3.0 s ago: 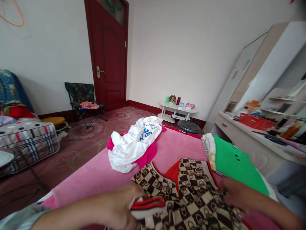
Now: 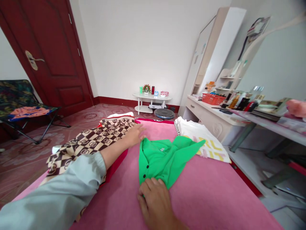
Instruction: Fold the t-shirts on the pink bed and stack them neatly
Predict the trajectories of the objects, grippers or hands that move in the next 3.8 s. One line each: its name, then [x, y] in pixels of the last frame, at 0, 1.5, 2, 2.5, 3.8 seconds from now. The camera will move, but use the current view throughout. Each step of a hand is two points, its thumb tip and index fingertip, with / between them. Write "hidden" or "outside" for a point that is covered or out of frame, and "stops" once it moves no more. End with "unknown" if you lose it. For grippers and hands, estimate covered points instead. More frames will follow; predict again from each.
green buttoned shirt: [165, 160] [163, 219] [164, 227] outside [165, 209]
left hand: [144, 139]/[145, 132] outside/[134, 212] [96, 216]/[111, 213] outside/[115, 229] outside/[162, 205]
right hand: [142, 195]/[141, 196] [185, 178]/[181, 180] [187, 170]/[184, 173] [176, 184]/[175, 191] [185, 172]/[185, 170]

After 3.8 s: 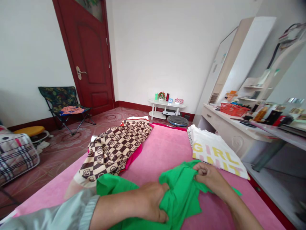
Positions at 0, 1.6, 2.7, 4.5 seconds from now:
green buttoned shirt: [172, 195] [120, 134] stops
white t-shirt with yellow and pink letters: [215, 151] [208, 147] [175, 171] [166, 176]
left hand: [166, 227]/[170, 197] [120, 150]/[121, 149] [166, 187]/[174, 165] [130, 156]/[134, 155]
right hand: [194, 175]/[193, 173] [219, 152]/[222, 155] [188, 172]/[187, 172] [259, 164]/[272, 166]

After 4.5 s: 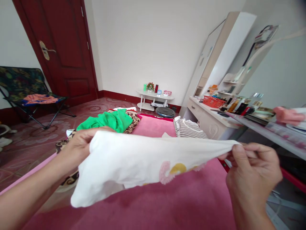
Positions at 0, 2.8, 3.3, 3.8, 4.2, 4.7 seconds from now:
white t-shirt with yellow and pink letters: [151, 163] [131, 181] [116, 115] [100, 117] [102, 120] [102, 120]
brown and white striped shirt: [190, 130] [190, 130] [190, 130] [190, 130] [184, 129] [161, 147]
left hand: [113, 146]/[118, 145] [100, 207]/[121, 164] unknown
right hand: [230, 145]/[240, 146] [174, 189]/[166, 164] [154, 111]/[152, 106] [192, 135]/[196, 133] [197, 140]/[200, 142] [161, 165]/[161, 169]

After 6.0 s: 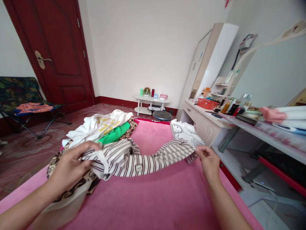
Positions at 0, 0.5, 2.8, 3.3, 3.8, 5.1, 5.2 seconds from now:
brown and white striped shirt: [143, 161] [145, 171] [84, 93] [85, 137] stops
white shirt with black dots and swirls: [186, 134] [186, 134] [186, 134] [186, 134] [183, 135] [147, 152] [149, 153]
left hand: [91, 159]/[98, 151] [104, 171]/[109, 161] [15, 69]/[28, 66] [40, 175]/[59, 165] [133, 183]/[145, 181] [146, 156]/[143, 139] [146, 157]/[144, 140]
right hand: [195, 149]/[196, 149] [180, 162]/[178, 150] unknown

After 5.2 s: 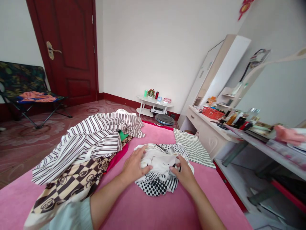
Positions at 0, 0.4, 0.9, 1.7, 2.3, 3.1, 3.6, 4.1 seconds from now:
white shirt with black dots and swirls: [160, 167] [168, 154] [172, 165] [175, 178] [179, 183] [178, 166] [161, 165] [168, 164]
left hand: [149, 166]/[148, 146] [134, 145]/[134, 141] [132, 145]/[137, 147] [138, 185]/[145, 181] [150, 179]/[148, 183] [124, 127]/[122, 124] [123, 126]/[120, 124] [126, 128]/[123, 127]
right hand: [173, 167]/[175, 156] [199, 155]/[199, 152] [210, 157]/[211, 153] [193, 190]/[193, 193] [173, 176]/[168, 172] [188, 164]/[185, 158] [200, 156]/[199, 154] [195, 155]/[203, 148]

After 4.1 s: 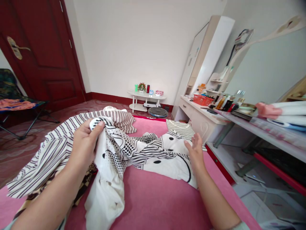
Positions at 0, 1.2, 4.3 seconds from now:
white shirt with black dots and swirls: [136, 153] [145, 183] [65, 152]
green and white striped shirt: [182, 130] [182, 130] [154, 180]
left hand: [106, 124]/[103, 123] [104, 156]/[99, 152] [153, 178]/[163, 169]
right hand: [185, 141]/[192, 133] [201, 162]/[199, 154] [158, 162]/[154, 164]

